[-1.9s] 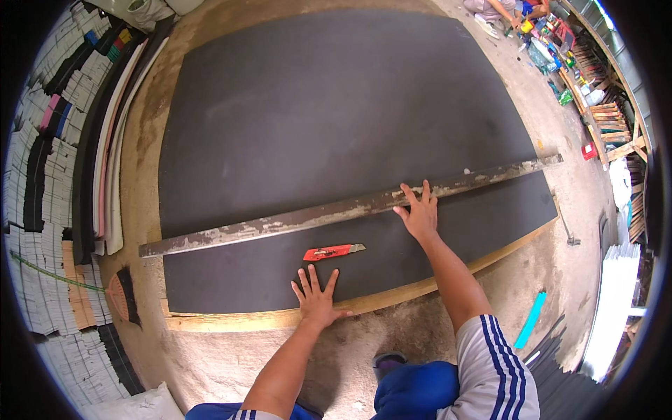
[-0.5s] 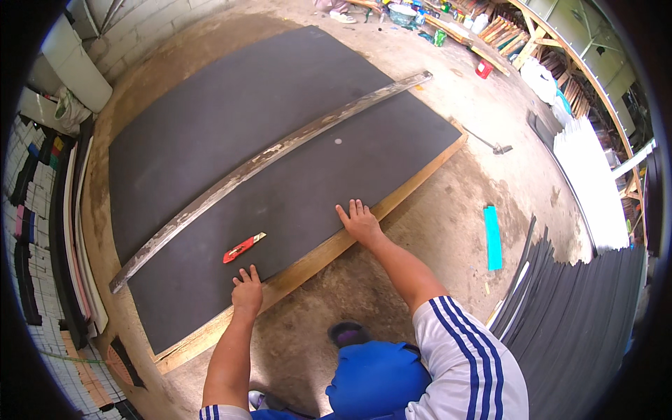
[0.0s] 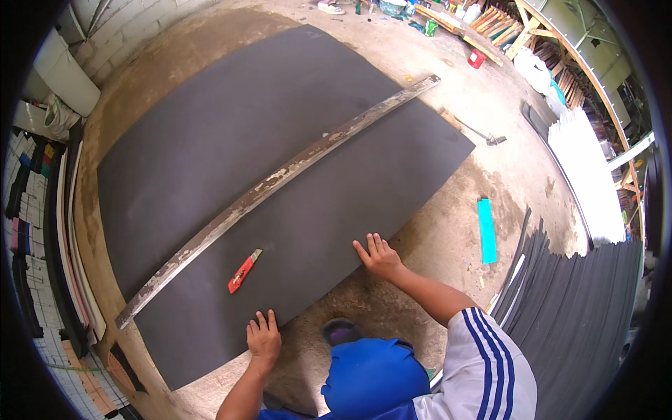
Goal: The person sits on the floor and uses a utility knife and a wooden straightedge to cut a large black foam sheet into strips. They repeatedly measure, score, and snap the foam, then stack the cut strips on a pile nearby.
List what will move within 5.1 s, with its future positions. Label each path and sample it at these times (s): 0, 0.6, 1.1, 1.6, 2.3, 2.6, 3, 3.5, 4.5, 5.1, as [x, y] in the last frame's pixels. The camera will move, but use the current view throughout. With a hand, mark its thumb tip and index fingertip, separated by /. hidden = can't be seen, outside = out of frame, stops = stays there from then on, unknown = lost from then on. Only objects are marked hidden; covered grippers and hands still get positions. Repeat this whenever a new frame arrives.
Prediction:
large black foam sheet: [275, 181] [230, 223] [253, 219] [295, 200] [316, 185] [254, 211] stops
teal notched template: [487, 231] [487, 231] [487, 231] [487, 231] [487, 231] [487, 231] [484, 231] [480, 228] [250, 260] [176, 369]
left hand: [271, 329]/[269, 311] [292, 329]/[290, 307] [309, 343]/[305, 318] [308, 347]/[315, 326] [356, 319]/[355, 292] [386, 285]/[394, 262] [408, 273]/[410, 253] [415, 265]/[412, 249] [217, 282]/[214, 278] [198, 382]/[197, 379]
right hand: [368, 254]/[356, 241] [381, 255]/[360, 247] [378, 274]/[363, 268] [369, 291]/[352, 284] [388, 287]/[376, 269] [437, 253]/[453, 241] [465, 257]/[486, 256] [462, 253]/[478, 252] [285, 223]/[288, 207] [176, 331]/[163, 318]

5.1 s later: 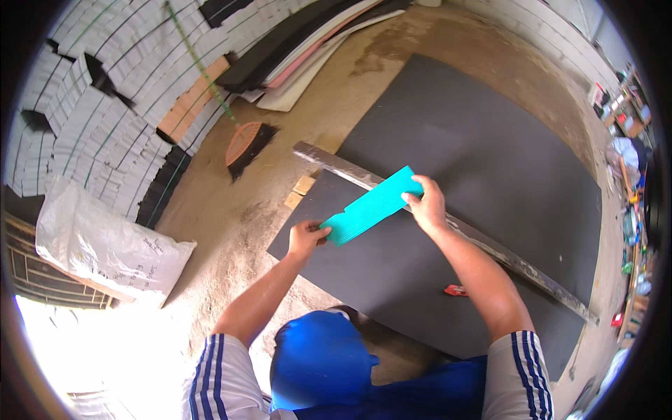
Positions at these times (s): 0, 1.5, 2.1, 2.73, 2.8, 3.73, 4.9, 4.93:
red utility knife: [456, 291] [456, 291] [456, 291] [459, 273] [448, 265] hidden hidden hidden
teal notched template: [372, 207] [304, 225] [313, 224] [301, 225] [307, 224] [315, 218] stops
left hand: [330, 229]/[324, 224] [290, 253]/[275, 251] [314, 206]/[304, 203] [305, 201]/[300, 194] [311, 203]/[305, 195] [316, 206]/[311, 199] stops
right hand: [405, 194]/[415, 177] [330, 211]/[335, 192] [360, 231]/[374, 215] [446, 276]/[463, 275] [439, 272]/[457, 268] [343, 197]/[327, 186] stops

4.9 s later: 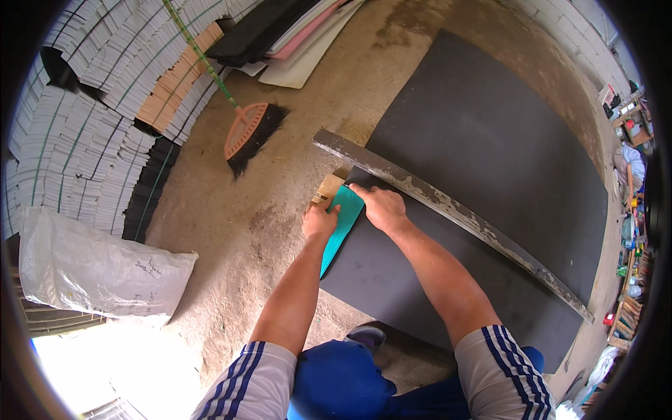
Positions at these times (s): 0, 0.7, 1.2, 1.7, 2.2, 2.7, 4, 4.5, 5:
large black foam sheet: [475, 205] [475, 205] [475, 205] [475, 207] [473, 211] [487, 220] stops
red utility knife: hidden [433, 230] [490, 327] [493, 353] [489, 358] [521, 360] hidden hidden hidden
teal notched template: [341, 226] [343, 239] [411, 283] [418, 323] [416, 331] [459, 337] hidden hidden hidden
left hand: [339, 208]/[330, 198] [372, 242]/[354, 208] [411, 312]/[438, 290] [427, 330]/[452, 322] [426, 340]/[449, 330] [459, 356]/[486, 332] unknown
right hand: [372, 199]/[353, 187] [434, 239]/[436, 227] [481, 335]/[486, 324] [489, 352]/[496, 340] [487, 355]/[494, 344] [497, 363]/[503, 352] unknown

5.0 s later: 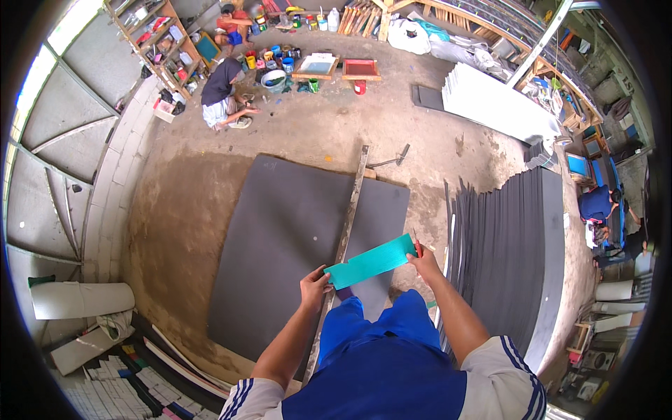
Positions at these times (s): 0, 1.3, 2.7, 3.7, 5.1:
red utility knife: [418, 247] [411, 199] [411, 203] [393, 203] [379, 203]
teal notched template: [371, 262] [375, 186] [392, 198] stops
left hand: [330, 273]/[326, 265] [347, 168]/[347, 168] [376, 188]/[376, 185] stops
right hand: [407, 256]/[409, 247] [401, 195]/[411, 200] [407, 200]/[412, 204] [390, 206]/[393, 205] [374, 202]/[378, 205]

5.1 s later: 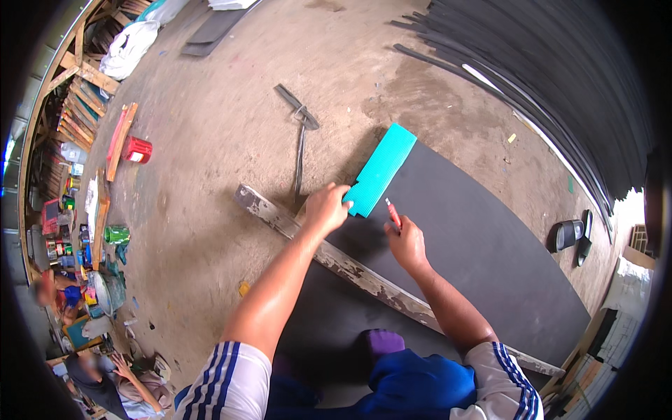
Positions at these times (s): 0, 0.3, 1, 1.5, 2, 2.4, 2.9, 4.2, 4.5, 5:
worn wooden straightedge: [373, 283] [373, 283] [373, 283] [373, 283] [373, 283] [373, 283] [373, 283] [497, 336] [484, 325] [466, 307]
red utility knife: [394, 214] [408, 195] [422, 186] [421, 192] [418, 215] [432, 248] [450, 303] [506, 334] [510, 333] [512, 332]
teal notched template: [380, 170] [388, 180] [461, 125] stops
long light wooden plank: [316, 211] [316, 211] [314, 216] [318, 212] [331, 197] [326, 201] [323, 216] stops
left hand: [357, 207]/[351, 192] [373, 230]/[367, 214] [327, 241]/[298, 235] [339, 239]/[310, 227] [334, 213]/[314, 193] [326, 204]/[308, 189] [388, 279]/[384, 248] [392, 291]/[413, 273] [413, 291]/[435, 263] [421, 290]/[433, 262]
right hand: [389, 225]/[396, 217] [394, 204]/[399, 210] [420, 187]/[424, 182] [419, 197]/[422, 191] [418, 220]/[425, 221] [430, 255]/[436, 254] [449, 312]/[454, 309] [500, 343]/[515, 333] [503, 341]/[520, 330] [504, 340]/[521, 328]

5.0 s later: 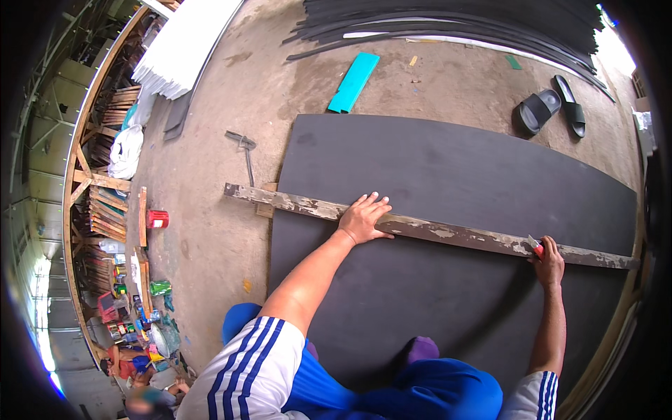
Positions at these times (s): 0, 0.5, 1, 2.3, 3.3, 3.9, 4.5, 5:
worn wooden straightedge: [425, 230] [425, 231] [434, 231] [508, 245] [512, 255] [506, 259] [484, 246] [401, 233]
red utility knife: [537, 248] [538, 250] [537, 254] [545, 250] [551, 257] [551, 255] [554, 245] [442, 216]
left hand: [391, 237]/[389, 206] [391, 239]/[389, 208] [393, 225]/[388, 196] [374, 204]/[370, 181] [370, 219]/[368, 190] unknown
right hand: [533, 261]/[545, 238] [533, 263]/[545, 239] [531, 266]/[543, 243] [539, 265]/[551, 244] [542, 262]/[564, 261] [543, 261]/[565, 259] [547, 252]/[560, 242] [449, 223]/[454, 202]

